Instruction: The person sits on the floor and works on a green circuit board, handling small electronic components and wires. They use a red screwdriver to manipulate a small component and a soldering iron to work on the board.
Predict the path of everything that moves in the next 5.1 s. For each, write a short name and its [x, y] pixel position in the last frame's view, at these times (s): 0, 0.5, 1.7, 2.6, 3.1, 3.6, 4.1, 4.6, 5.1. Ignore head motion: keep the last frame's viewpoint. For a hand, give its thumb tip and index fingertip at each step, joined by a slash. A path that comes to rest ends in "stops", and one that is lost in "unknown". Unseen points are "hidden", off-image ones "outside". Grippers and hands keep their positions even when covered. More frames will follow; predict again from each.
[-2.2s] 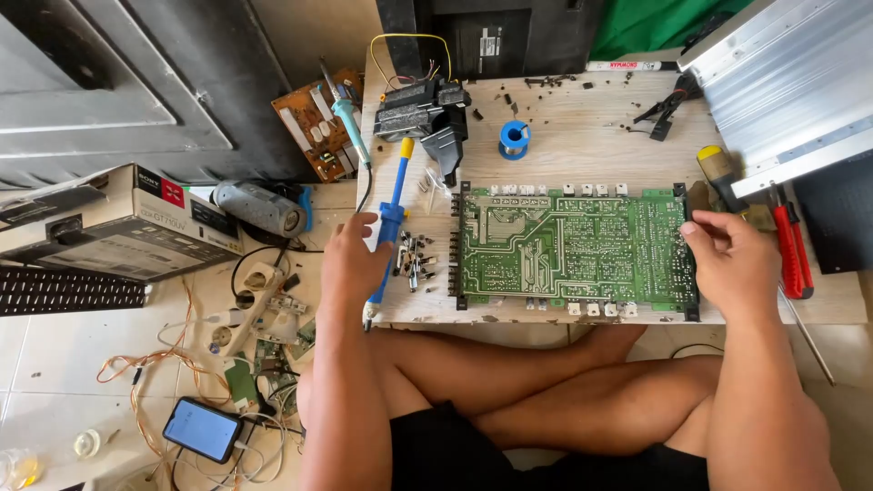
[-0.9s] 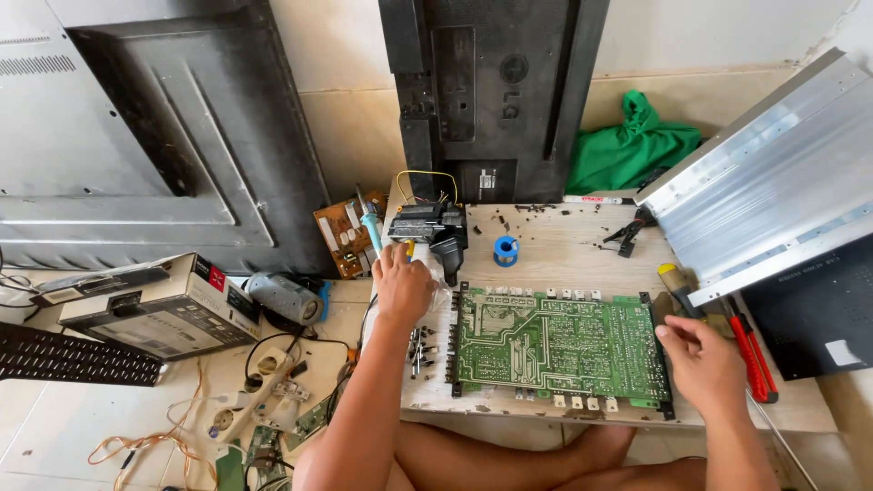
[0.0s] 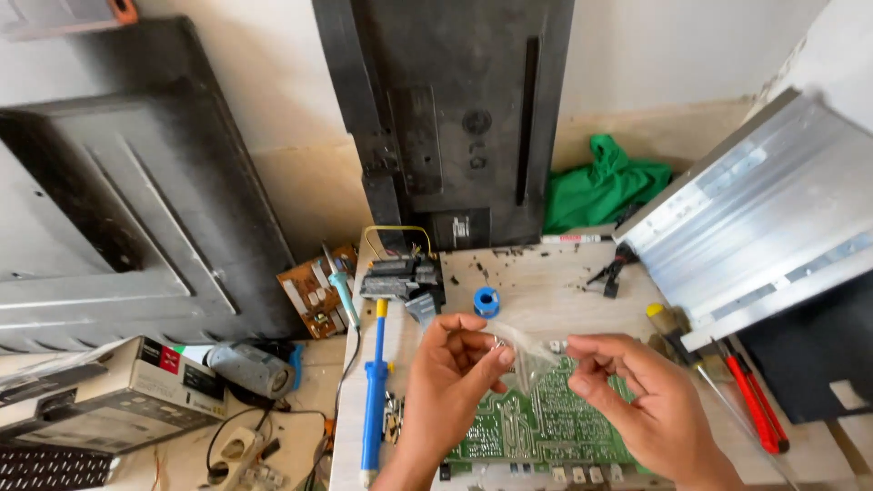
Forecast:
small clear plastic bag: [522, 352] [538, 366] [537, 383] [539, 374] [544, 374] [538, 375] [532, 364] [536, 367] [531, 358]
left hand: [503, 354]/[482, 326] [526, 372]/[509, 333] [538, 391]/[536, 355] [534, 381]/[528, 364] [537, 378]/[534, 384] [540, 376]/[531, 387] [515, 361]/[513, 348] [521, 371]/[525, 364] [518, 364]/[516, 348]
right hand: [579, 389]/[570, 346] [557, 380]/[551, 358] [560, 403]/[555, 385] [556, 394]/[563, 377] [561, 390]/[563, 379] [551, 392]/[555, 380] [573, 376]/[566, 363] [558, 395]/[558, 384] [562, 384]/[560, 374]

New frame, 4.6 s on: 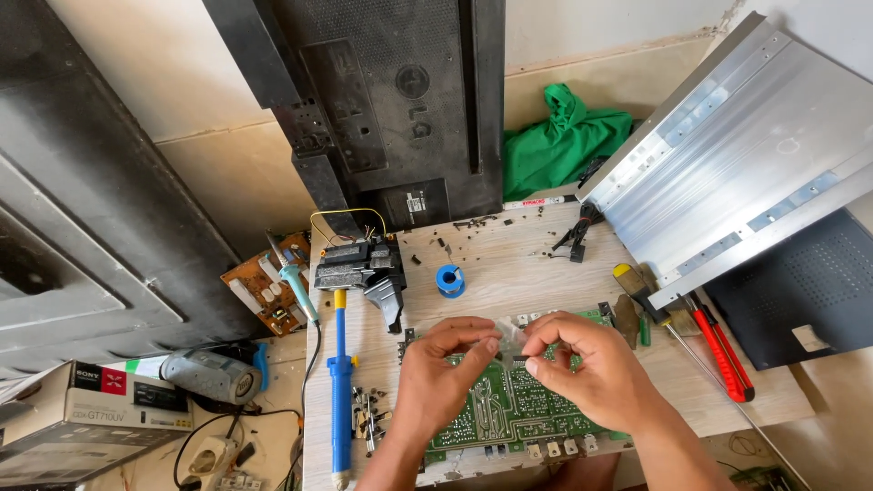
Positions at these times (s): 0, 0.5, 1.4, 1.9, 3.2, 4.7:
small clear plastic bag: [509, 341] [504, 332] [410, 208] [438, 216] [413, 231] [413, 231]
small black IC chip: hidden [525, 343] [648, 305] [658, 291] [421, 447] [450, 391]
red utility knife: [722, 352] [722, 352] [722, 352] [722, 352] [645, 390] [547, 425]
left hand: [492, 349]/[496, 340] [489, 342]/[486, 325] [403, 216]/[400, 207] [465, 212]/[460, 199] [414, 458]/[413, 438] [443, 399]/[443, 376]
right hand: [531, 371]/[531, 360] [535, 359]/[532, 349] [663, 324]/[661, 306] [658, 306]/[670, 294] [638, 398]/[663, 387] [540, 403]/[527, 371]

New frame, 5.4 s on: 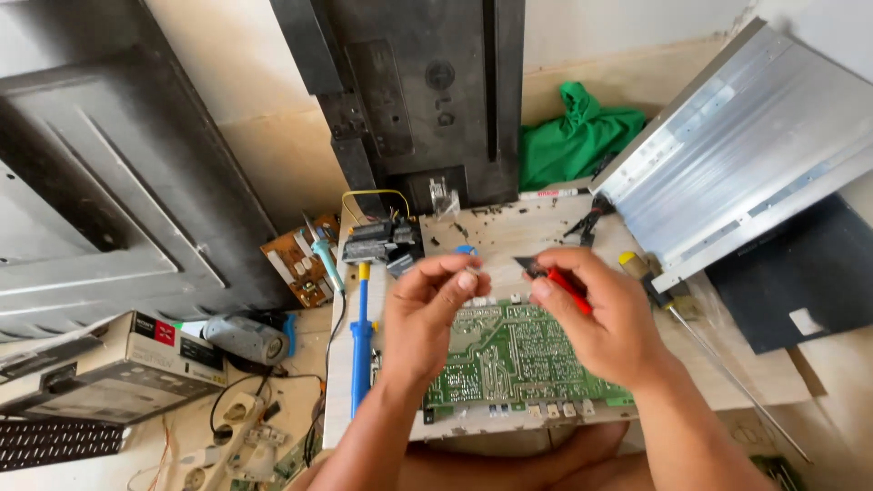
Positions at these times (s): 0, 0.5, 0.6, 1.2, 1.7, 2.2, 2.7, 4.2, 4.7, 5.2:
small black IC chip: [473, 273] [499, 273] [502, 272] [511, 284] stops
red utility knife: [566, 289] [571, 288] [563, 285] [566, 290] [573, 290] [577, 289] [594, 288] [568, 285] [574, 286] [568, 289]
left hand: [467, 279]/[464, 260] [493, 283]/[492, 262] [497, 281]/[494, 258] [509, 295]/[504, 271] [515, 298]/[510, 273] [518, 299]/[514, 274] [510, 293]/[510, 281] [512, 294]/[506, 270] stops
right hand: [533, 282]/[532, 261] [535, 291]/[536, 280] [531, 292]/[538, 277] [532, 294]/[540, 282] [534, 293]/[544, 284] [536, 295]/[544, 284] [550, 291]/[558, 280] [534, 285]/[534, 283] [534, 281]/[536, 281] [533, 297]/[541, 285]

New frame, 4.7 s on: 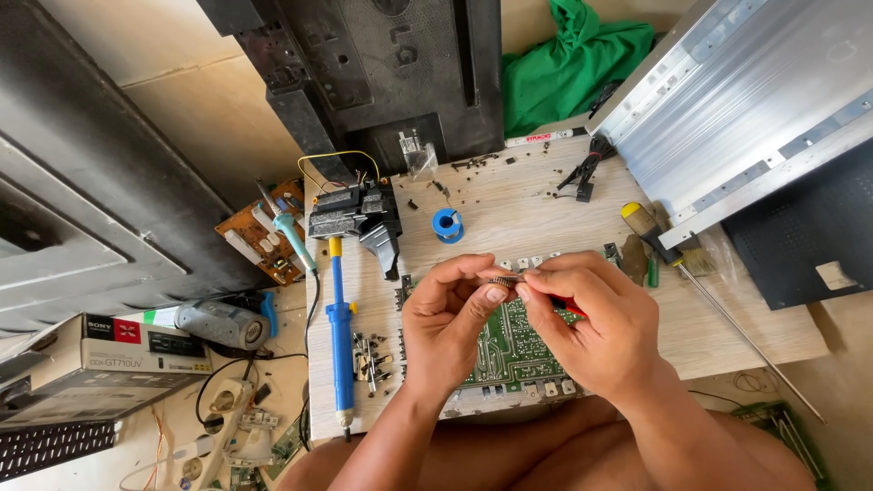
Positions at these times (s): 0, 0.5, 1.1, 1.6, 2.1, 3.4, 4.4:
right hand: [524, 279]/[526, 279] [524, 294]/[533, 283] [531, 290]/[543, 279] [531, 294]/[538, 280] [532, 299]/[534, 287] [532, 304]/[535, 297] [547, 299]/[552, 288]

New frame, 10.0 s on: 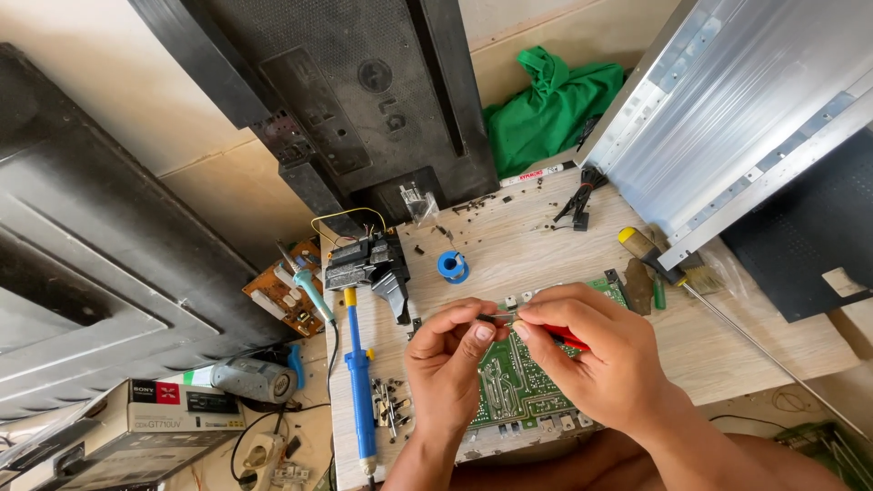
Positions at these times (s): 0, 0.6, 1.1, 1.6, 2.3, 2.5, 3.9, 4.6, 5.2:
small black IC chip: [488, 319] [473, 309] [468, 316] [474, 324] [476, 322] [478, 324] [474, 329] stops
red utility knife: [565, 337] [543, 347] [529, 341] [525, 345] [528, 341] [529, 342] [527, 346] stops
left hand: [487, 334]/[475, 312] [473, 324]/[461, 301] [464, 333]/[451, 311] [471, 336]/[455, 316] [468, 335]/[458, 314] [469, 336]/[458, 315] [472, 345]/[453, 324] stops
right hand: [524, 333]/[526, 317] [532, 333]/[523, 265] [514, 353]/[500, 329] [515, 353]/[495, 329] [517, 349]/[497, 325] [519, 349]/[501, 325] [517, 352]/[501, 331] [517, 355]/[501, 334] [518, 359]/[503, 334]

